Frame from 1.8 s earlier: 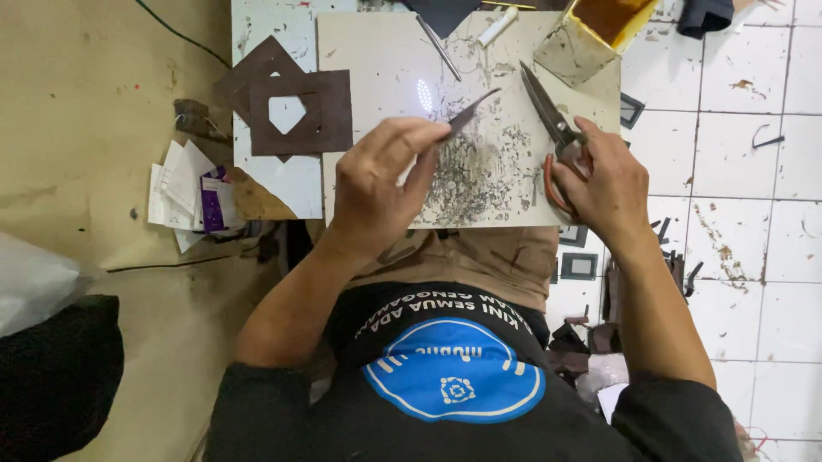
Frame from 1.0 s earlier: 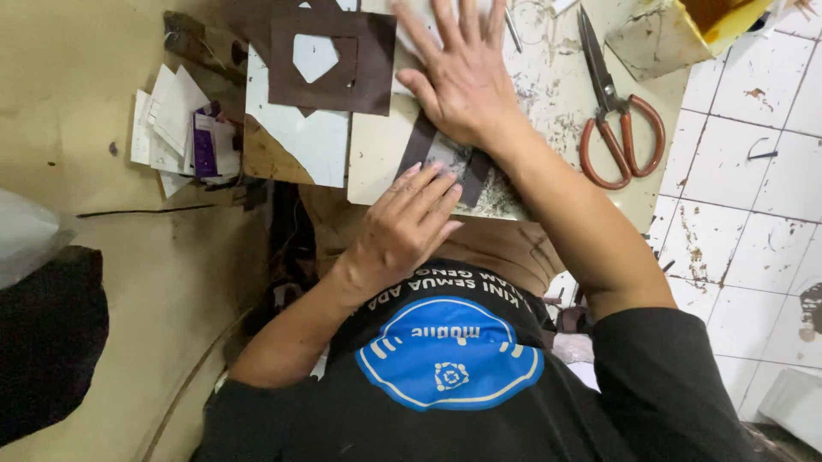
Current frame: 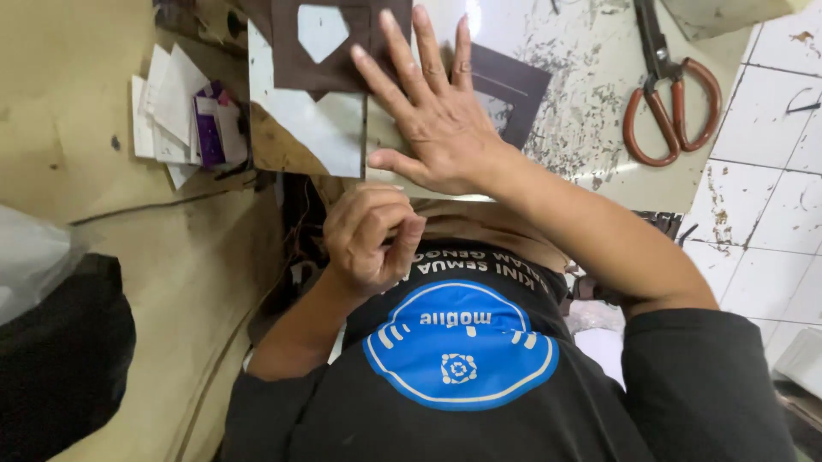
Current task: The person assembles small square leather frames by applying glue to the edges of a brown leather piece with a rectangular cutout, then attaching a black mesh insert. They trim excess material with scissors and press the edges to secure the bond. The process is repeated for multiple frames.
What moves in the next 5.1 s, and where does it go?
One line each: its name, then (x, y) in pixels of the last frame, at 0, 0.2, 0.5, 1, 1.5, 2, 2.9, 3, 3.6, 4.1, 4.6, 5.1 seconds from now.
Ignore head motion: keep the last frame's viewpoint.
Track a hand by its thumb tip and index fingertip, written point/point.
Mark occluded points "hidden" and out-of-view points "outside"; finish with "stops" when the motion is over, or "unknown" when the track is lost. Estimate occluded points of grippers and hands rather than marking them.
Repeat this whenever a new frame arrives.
brown leather frame with rectangular cutout: (496, 105) (496, 105) (496, 105) (496, 105) (523, 127) (562, 145) outside outside outside outside outside outside
left hand: (415, 221)/(409, 219) (373, 198)/(375, 186) (377, 148)/(376, 109) (412, 118)/(407, 78) (482, 102)/(432, 25) (497, 110)/(467, 13) (690, 264)/(702, 238) (680, 249)/(699, 219) (688, 200)/(694, 182) (773, 197)/(790, 120) (718, 214)/(754, 180) (671, 184)/(682, 169)
right hand: (364, 164)/(357, 53) (398, 172)/(409, 40) (425, 143)/(428, 20) (408, 35)/outside (579, 80)/(578, 37) (578, 111)/(588, 58) outside outside outside outside outside outside

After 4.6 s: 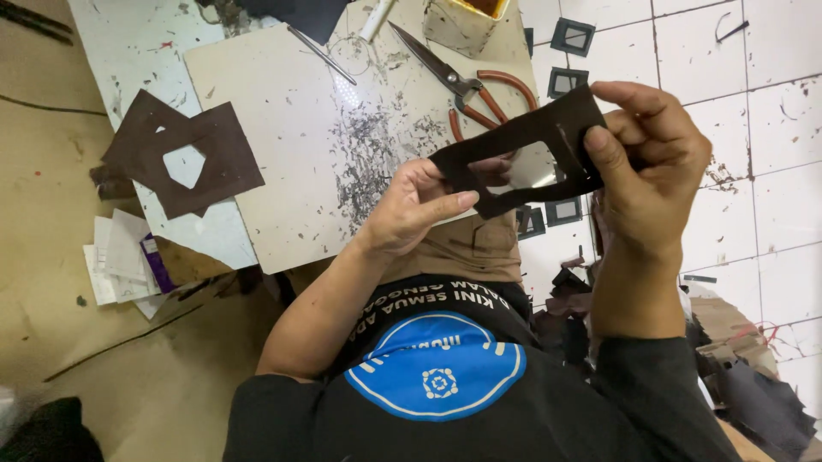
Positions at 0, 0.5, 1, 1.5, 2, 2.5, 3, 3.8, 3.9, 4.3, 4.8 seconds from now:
brown leather frame with rectangular cutout: (523, 154) (649, 61) outside (549, 0) hidden hidden hidden hidden hidden hidden hidden
left hand: (477, 200)/(497, 162) (477, 181)/(479, 165) (485, 158)/(489, 142) (496, 152)/(498, 135) (478, 166)/(482, 154) (402, 268)/(406, 260) (336, 217)/(314, 186) (316, 190)/(294, 160) (313, 189)/(291, 161) (326, 214)/(310, 195) (372, 267)/(367, 241)
right hand: (590, 128)/(604, 87) (680, 37)/(689, 40) outside (492, 46)/(494, 28) (613, 98)/(615, 77) (384, 258)/(350, 210) (337, 238)/(307, 198) (348, 185)/(339, 126) (323, 164)/(307, 108) (334, 185)/(315, 132) (353, 200)/(338, 122)

